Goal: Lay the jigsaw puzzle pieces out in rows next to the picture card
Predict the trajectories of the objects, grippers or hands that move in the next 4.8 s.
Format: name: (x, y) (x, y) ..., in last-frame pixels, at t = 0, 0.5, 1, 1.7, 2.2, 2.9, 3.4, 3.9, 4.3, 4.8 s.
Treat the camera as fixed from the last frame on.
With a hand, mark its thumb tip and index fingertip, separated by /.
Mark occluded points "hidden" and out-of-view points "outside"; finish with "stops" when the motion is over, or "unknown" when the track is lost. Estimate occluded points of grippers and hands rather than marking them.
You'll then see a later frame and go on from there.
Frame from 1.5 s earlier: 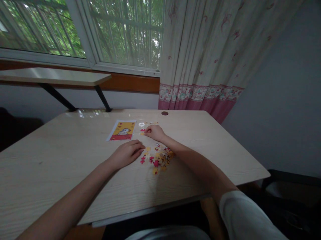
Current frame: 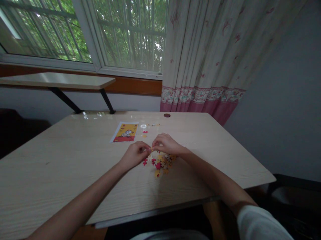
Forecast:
yellow puzzle piece: (151, 149) (151, 146) (160, 133) (152, 136) stops
yellow puzzle piece with dark red spot: (149, 156) (149, 156) (149, 156) (149, 156) (149, 156) (149, 156) (150, 154) (151, 150) (152, 146) (162, 137)
right hand: (152, 150)/(154, 147) (154, 145)/(153, 144) (164, 134)/(163, 133) (154, 135)/(154, 135) (152, 135)/(151, 135) (157, 155)/(154, 153) (157, 152)/(154, 151) (154, 150)/(154, 147) (153, 149)/(153, 144) (163, 140)/(163, 137)

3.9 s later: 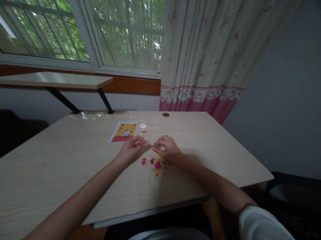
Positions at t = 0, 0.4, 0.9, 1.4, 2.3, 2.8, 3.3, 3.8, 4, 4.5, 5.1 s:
yellow puzzle piece with dark red spot: (150, 149) (151, 145) (160, 136) (160, 131) (154, 136) stops
white puzzle piece with dark red markings: (159, 147) (159, 147) (159, 147) (159, 147) (159, 147) (159, 147) (160, 148) (155, 148) (154, 148) (153, 148) (167, 134)
right hand: (153, 149)/(153, 147) (152, 149)/(151, 143) (162, 140)/(161, 136) (162, 134)/(161, 131) (156, 137)/(156, 136) (155, 137)/(156, 135) (161, 152)/(159, 148) (155, 150)/(157, 148) (154, 150)/(156, 148) (156, 150)/(156, 148) (170, 136)/(169, 134)

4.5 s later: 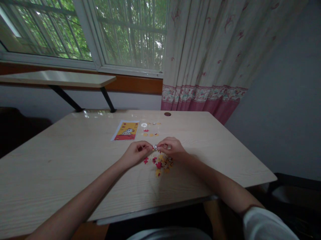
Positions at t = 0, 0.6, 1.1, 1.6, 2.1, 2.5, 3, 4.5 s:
white puzzle piece with dark red markings: (155, 147) (169, 133) (169, 134) (170, 123) (165, 124) stops
right hand: (157, 149)/(157, 147) (172, 135)/(171, 134) (172, 135)/(171, 134) (173, 123)/(173, 124) (167, 124)/(167, 124) (166, 125)/(165, 125) (166, 126)/(164, 125) (166, 149)/(166, 146)

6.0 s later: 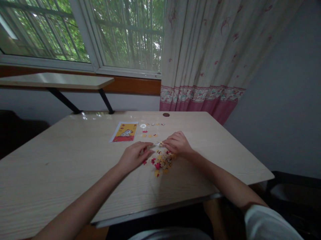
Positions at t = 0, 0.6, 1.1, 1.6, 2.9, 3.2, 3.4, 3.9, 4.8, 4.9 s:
white and yellow puzzle piece: (161, 143) (172, 123) (170, 124) stops
red and yellow puzzle piece: hidden hidden (173, 151) (173, 151) (173, 151) (174, 151) (172, 146) (157, 148) (169, 133) (169, 133)
left hand: (152, 152)/(153, 146) (147, 151)/(148, 150) (146, 150)/(147, 150) (146, 150)/(147, 151) (148, 152)/(149, 152) (147, 152)/(149, 152) (148, 152)/(150, 152) (156, 151)/(156, 154) (148, 153)/(149, 152) (149, 156)/(150, 154)
right hand: (164, 144)/(164, 143) (174, 123)/(174, 123) (173, 124)/(172, 124) (170, 125)/(168, 124) (177, 151)/(174, 150) (177, 151)/(175, 150) (176, 148)/(171, 146) (157, 153)/(155, 148) (169, 139)/(169, 133) (170, 139)/(169, 133)

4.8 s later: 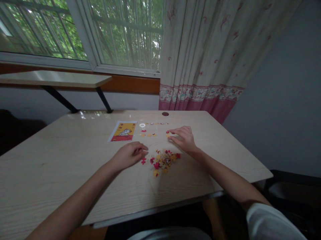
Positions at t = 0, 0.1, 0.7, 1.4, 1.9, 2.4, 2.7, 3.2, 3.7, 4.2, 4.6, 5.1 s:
red and yellow puzzle piece: (168, 132) (168, 132) (159, 134) stops
white puzzle piece with black lines: (149, 157) (149, 157) (148, 157) (150, 148) (150, 146) (150, 146) (153, 145) (169, 131) (174, 123) stops
left hand: (147, 153)/(148, 151) (148, 156)/(149, 153) (148, 159)/(149, 157) (149, 150)/(149, 149) (149, 148)/(150, 145) (151, 149)/(148, 147) (150, 149)/(149, 146) (146, 149)/(147, 149) (146, 149)/(147, 150) (145, 150)/(147, 150) (146, 150)/(147, 151) (147, 151)/(149, 152)
right hand: (168, 138)/(168, 132) (169, 138)/(169, 132) (160, 137)/(160, 134) (159, 135)/(160, 133) (156, 148)/(155, 146) (153, 149)/(155, 148) (157, 145)/(157, 145) (172, 131)/(171, 130) (175, 123)/(176, 123) (173, 124)/(172, 123) (172, 126)/(171, 126) (181, 158)/(177, 155)

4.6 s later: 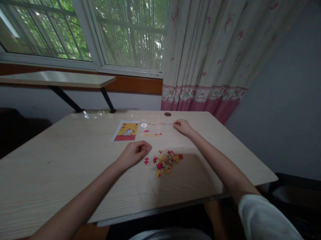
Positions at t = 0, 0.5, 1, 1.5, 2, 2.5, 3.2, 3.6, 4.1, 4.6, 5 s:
pinkish red puzzle piece: (181, 157) (181, 156) (175, 152) (158, 150) (157, 149) (172, 132) (160, 133) (151, 131) stops
pinkish red puzzle piece: (146, 161) (146, 161) (146, 161) (146, 161) (146, 161) (146, 161) (147, 160) (147, 160) (146, 160) (148, 159) (155, 152)
left hand: (148, 150)/(150, 151) (150, 151)/(151, 152) (153, 153)/(154, 154) (157, 152)/(157, 154) (156, 150)/(155, 154) (145, 157)/(147, 154) (145, 162)/(149, 159) (145, 163)/(149, 159) (145, 162)/(147, 159) (146, 157)/(144, 159) (154, 152)/(151, 154)
right hand: (174, 126)/(173, 126) (183, 158)/(180, 155) (175, 151)/(173, 151) (159, 151)/(158, 148) (159, 152)/(158, 147) (174, 135)/(173, 132) (161, 133)/(162, 132) (153, 132)/(154, 131) (153, 132)/(153, 131) (162, 141)/(160, 141) (159, 153)/(159, 151)

